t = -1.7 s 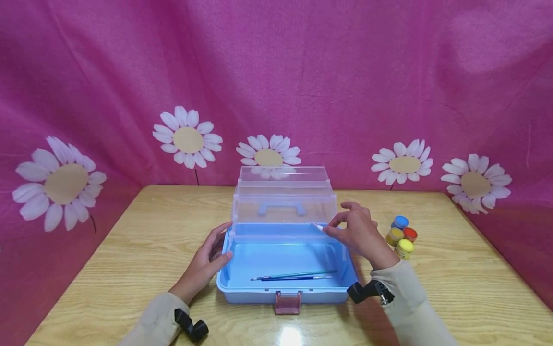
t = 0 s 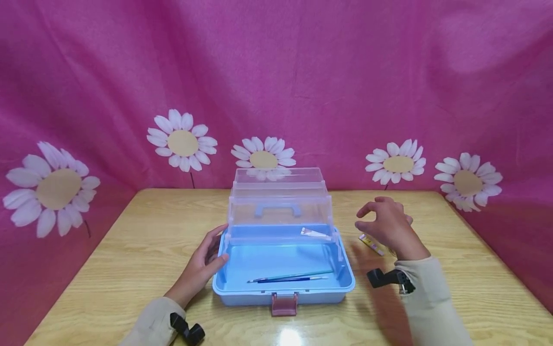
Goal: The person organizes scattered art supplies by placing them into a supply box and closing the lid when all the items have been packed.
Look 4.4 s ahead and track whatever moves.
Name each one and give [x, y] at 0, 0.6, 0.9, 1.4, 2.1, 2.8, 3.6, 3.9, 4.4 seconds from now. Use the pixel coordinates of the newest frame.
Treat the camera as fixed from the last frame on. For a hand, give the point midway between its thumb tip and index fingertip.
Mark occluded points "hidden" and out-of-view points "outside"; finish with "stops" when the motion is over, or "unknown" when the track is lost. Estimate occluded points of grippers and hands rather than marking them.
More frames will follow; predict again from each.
yellow paint tube: [372, 244] [372, 244] [372, 244] [372, 244] [369, 242] [367, 241] [364, 234] [359, 228] [351, 222]
right hand: [357, 219] [372, 226] [373, 234] [375, 240] [376, 245] [378, 244] [369, 239] [365, 234] [358, 229]

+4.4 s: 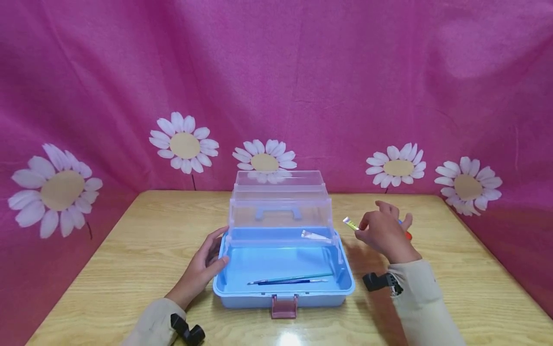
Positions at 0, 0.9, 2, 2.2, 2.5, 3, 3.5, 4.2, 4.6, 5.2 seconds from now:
yellow paint tube: [352, 225] [339, 222] [316, 220] [314, 221] [315, 223] [316, 224] [315, 230] stops
right hand: [358, 232] [346, 229] [324, 226] stops

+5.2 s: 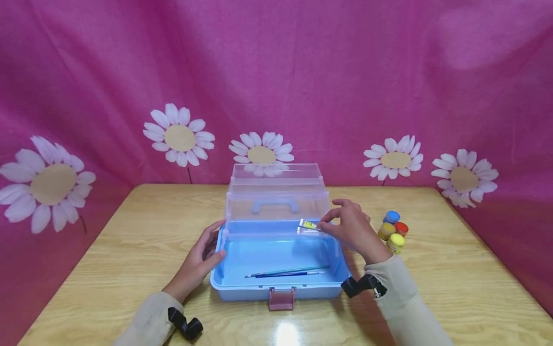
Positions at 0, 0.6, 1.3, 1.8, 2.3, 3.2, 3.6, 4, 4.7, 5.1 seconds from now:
right hand: [322, 223] [323, 223] [328, 223] [355, 211] [381, 212] [398, 229] [397, 236] [396, 238] [397, 236] [398, 234]

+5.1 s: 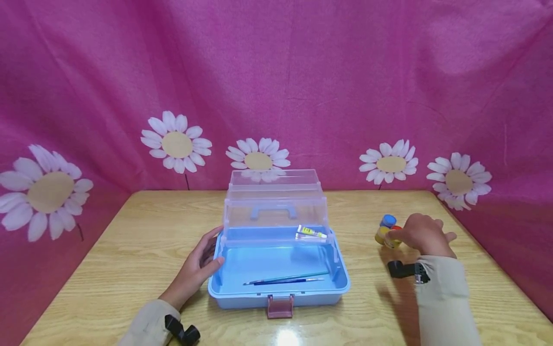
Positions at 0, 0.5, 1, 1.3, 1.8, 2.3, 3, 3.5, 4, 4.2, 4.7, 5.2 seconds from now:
bright yellow paint jar: [392, 239] [390, 231] [385, 225] [379, 219] [372, 210] [359, 201] [336, 193] [320, 192] [317, 192] stops
right hand: [395, 237] [391, 231] [382, 224] [376, 217] [370, 207] [358, 201] [336, 191] [320, 191] [317, 192] stops

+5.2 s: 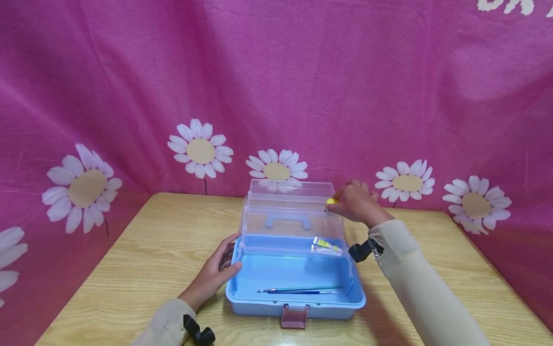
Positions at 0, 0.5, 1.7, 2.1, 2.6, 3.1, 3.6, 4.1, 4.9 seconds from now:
right hand: [331, 204] [331, 205] [344, 202] [363, 206] [378, 213] [390, 225] [396, 240] [397, 246] [394, 247]

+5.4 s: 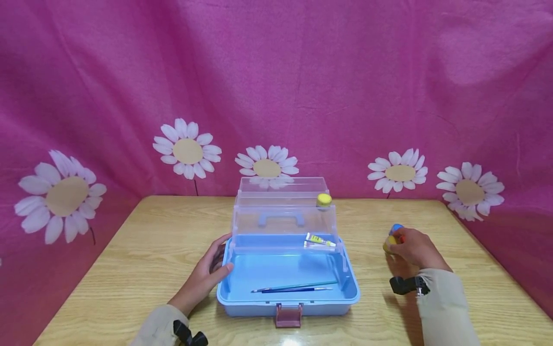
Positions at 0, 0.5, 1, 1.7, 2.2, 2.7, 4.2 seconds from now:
ochre yellow paint jar: [390, 244] [387, 245] [380, 246] [379, 243] [378, 231] [374, 219] [337, 189]
red paint jar: [399, 239] [397, 240] [389, 242] [391, 246] [391, 250] [391, 250] hidden
right hand: [388, 241] [386, 241] [379, 243] [378, 238] [376, 229] [373, 215] [340, 186]

